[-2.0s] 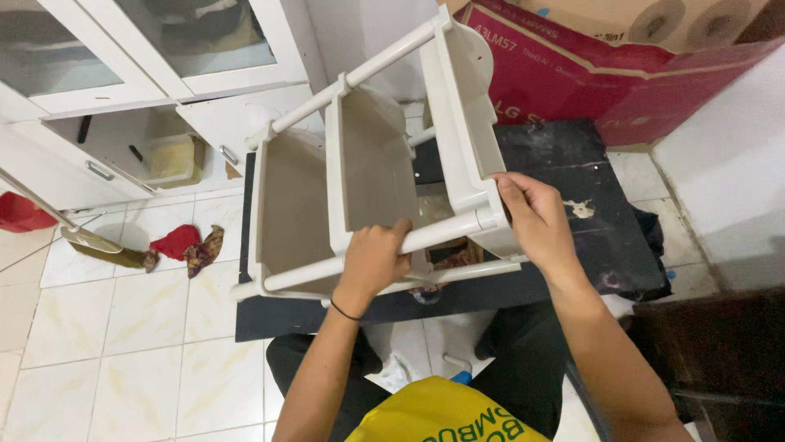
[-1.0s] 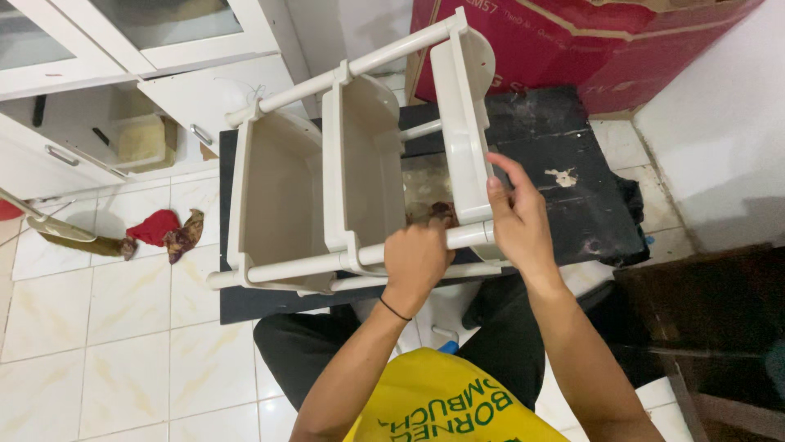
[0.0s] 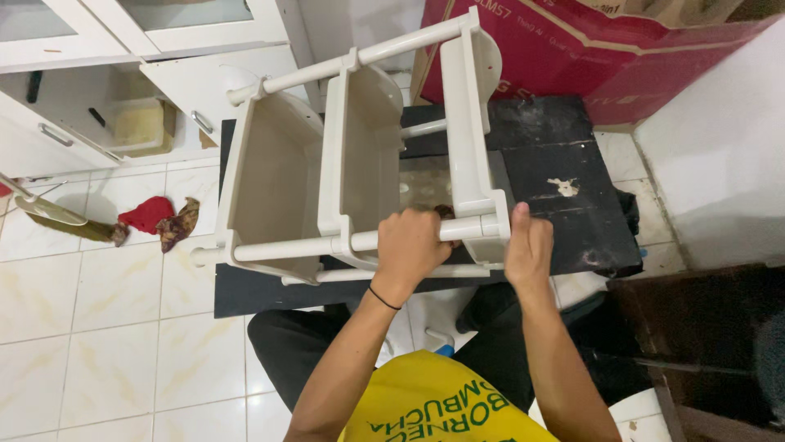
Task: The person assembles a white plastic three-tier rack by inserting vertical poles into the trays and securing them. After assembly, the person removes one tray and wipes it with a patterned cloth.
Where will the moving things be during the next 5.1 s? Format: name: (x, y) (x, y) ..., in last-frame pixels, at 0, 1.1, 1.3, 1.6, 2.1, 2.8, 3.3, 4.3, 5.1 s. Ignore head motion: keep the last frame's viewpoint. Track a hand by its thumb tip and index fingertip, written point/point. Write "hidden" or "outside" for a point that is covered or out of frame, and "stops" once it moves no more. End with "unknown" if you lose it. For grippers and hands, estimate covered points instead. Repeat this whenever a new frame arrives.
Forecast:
left hand: (449, 238)/(437, 230) (451, 247)/(430, 234) (449, 240)/(428, 228) (452, 235)/(435, 230) (443, 248)/(432, 238) (455, 243)/(441, 231) (459, 245)/(453, 237) (459, 241)/(446, 230) (460, 244)/(444, 229)
right hand: (522, 196)/(505, 233) (497, 237)/(505, 233) (504, 236)/(506, 234) (511, 218)/(505, 236) (509, 220)/(506, 239) (505, 216)/(504, 231) (510, 214)/(504, 232) (509, 208)/(507, 228) (507, 207)/(507, 227)

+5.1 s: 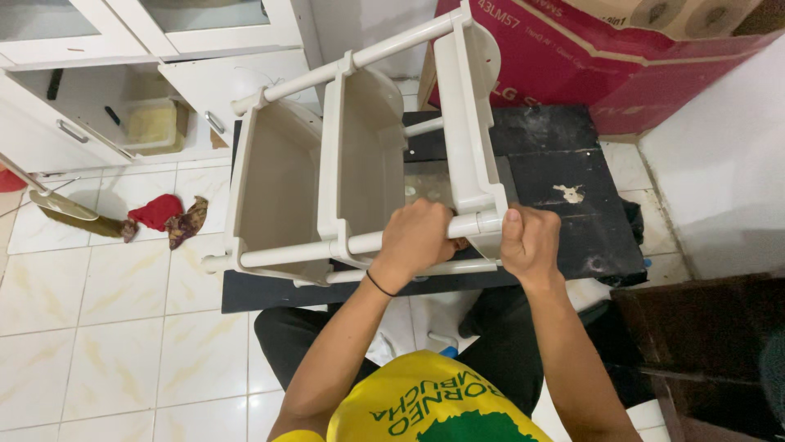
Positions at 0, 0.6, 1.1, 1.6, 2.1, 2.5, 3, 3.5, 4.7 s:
left hand: (463, 243)/(448, 228) (449, 226)/(444, 218) (462, 245)/(458, 235) (451, 233)/(446, 220) (458, 244)/(452, 236) (461, 240)/(451, 218) (449, 241)/(441, 229) (459, 244)/(457, 216) (433, 239)/(430, 225)

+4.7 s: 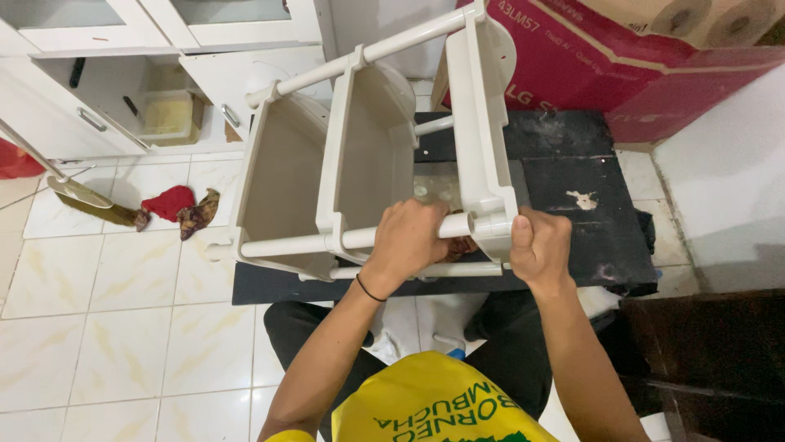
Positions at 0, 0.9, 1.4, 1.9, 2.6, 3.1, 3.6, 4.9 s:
white plastic three-tier rack: (370, 152) (378, 158) (389, 164) (379, 161) (366, 131) (366, 141) (358, 149) (371, 160)
left hand: (445, 238)/(443, 225) (365, 151)/(343, 122) (373, 167)/(369, 162) (370, 168)/(358, 150) (373, 185)/(331, 157) (378, 213)/(341, 187) (392, 230)/(369, 219) (399, 253)/(370, 229)
right hand: (518, 214)/(518, 232) (514, 232)/(518, 246) (521, 299)/(512, 286) (435, 245)/(455, 212) (460, 234)/(473, 213) (451, 249)/(457, 237) (455, 246)/(455, 239) (551, 199)/(530, 172)

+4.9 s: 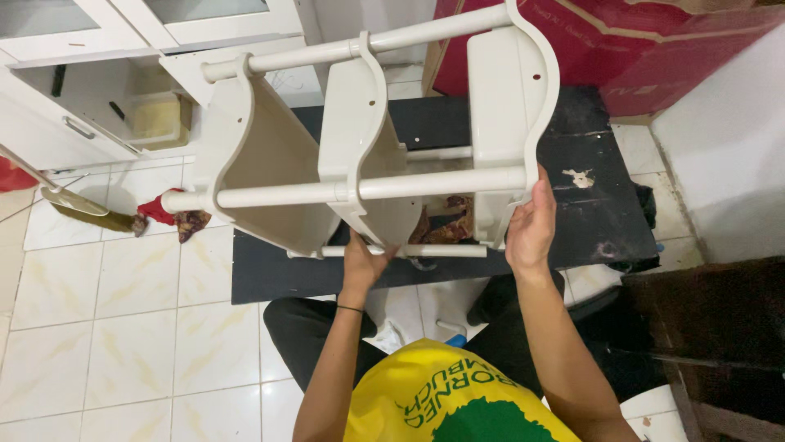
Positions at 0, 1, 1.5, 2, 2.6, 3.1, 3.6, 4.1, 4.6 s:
left hand: (396, 245)/(366, 223) (459, 197)/(459, 199) (450, 207)/(449, 198) (460, 182)/(458, 185) (457, 206)/(462, 196) (469, 196)/(472, 190) (465, 197)/(469, 200) (472, 197)/(474, 197) (472, 200)/(471, 204)
right hand: (545, 183)/(523, 156) (537, 156)/(516, 149) (512, 147)/(506, 142) (501, 156)/(508, 137) (505, 168)/(509, 142) (508, 172)/(512, 145) (511, 175)/(515, 145) (511, 180)/(515, 148) (513, 183)/(518, 154)

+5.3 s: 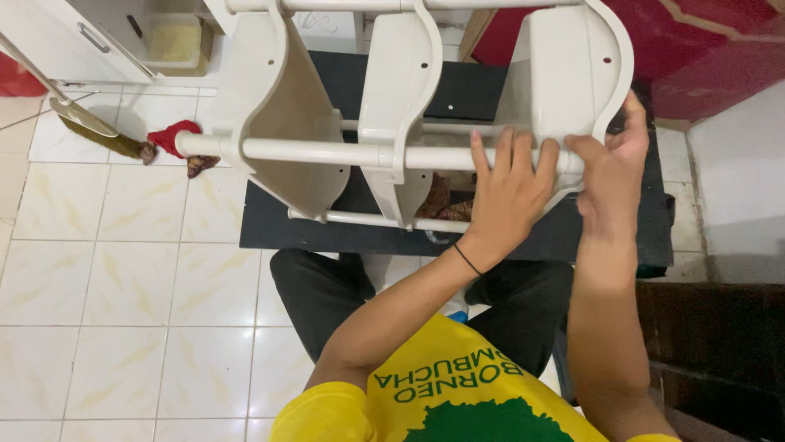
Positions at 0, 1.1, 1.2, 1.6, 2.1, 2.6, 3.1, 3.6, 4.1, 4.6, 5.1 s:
white plastic three-tier rack: (400, 113) (398, 115) (397, 117) (395, 116) (396, 122) (396, 123) (391, 124) (392, 120) (391, 121) (396, 128) (396, 129)
left hand: (544, 168)/(544, 143) (514, 169)/(520, 151) (519, 162)/(522, 152) (506, 162)/(509, 164) (501, 180)/(509, 179) (506, 177)/(511, 170) (495, 176)/(494, 180) (492, 187)/(493, 182) (498, 178)/(498, 178) (488, 197)/(493, 187) (495, 190)/(499, 187)
right hand: (570, 136)/(605, 85) (574, 128)/(607, 57) (572, 129)/(603, 57) (565, 143)/(595, 73) (562, 155)/(601, 86) (565, 158)/(603, 92) (558, 153)/(603, 102) (556, 161)/(598, 98) (557, 166)/(601, 97) (556, 169)/(600, 105) (555, 172)/(597, 108)

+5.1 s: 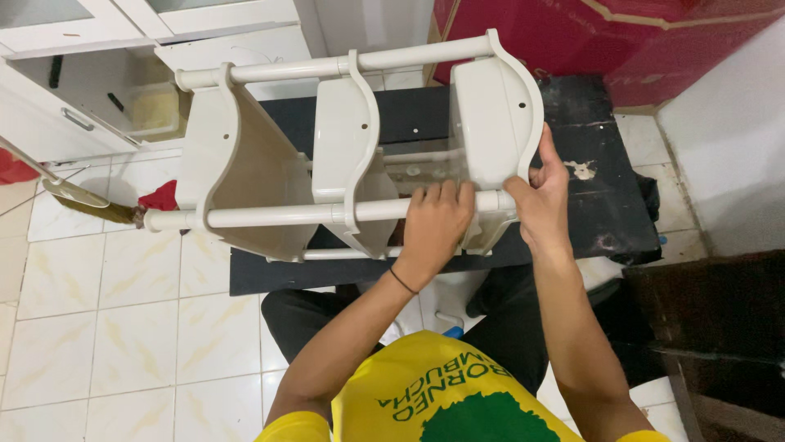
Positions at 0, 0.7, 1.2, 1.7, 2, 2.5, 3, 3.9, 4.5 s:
left hand: (454, 205)/(457, 201) (455, 218)/(458, 210) (446, 226)/(452, 217) (453, 207)/(451, 208) (440, 214)/(452, 199) (407, 222)/(397, 195) (355, 239)/(346, 157) (358, 232)/(346, 158) (394, 112)/(338, 82)
right hand: (504, 180)/(532, 116) (507, 184)/(526, 122) (512, 182)/(524, 117) (508, 181)/(526, 120) (510, 184)/(530, 127) (514, 171)/(544, 135) (424, 224)/(416, 209) (410, 227)/(401, 189) (533, 111)/(523, 112)

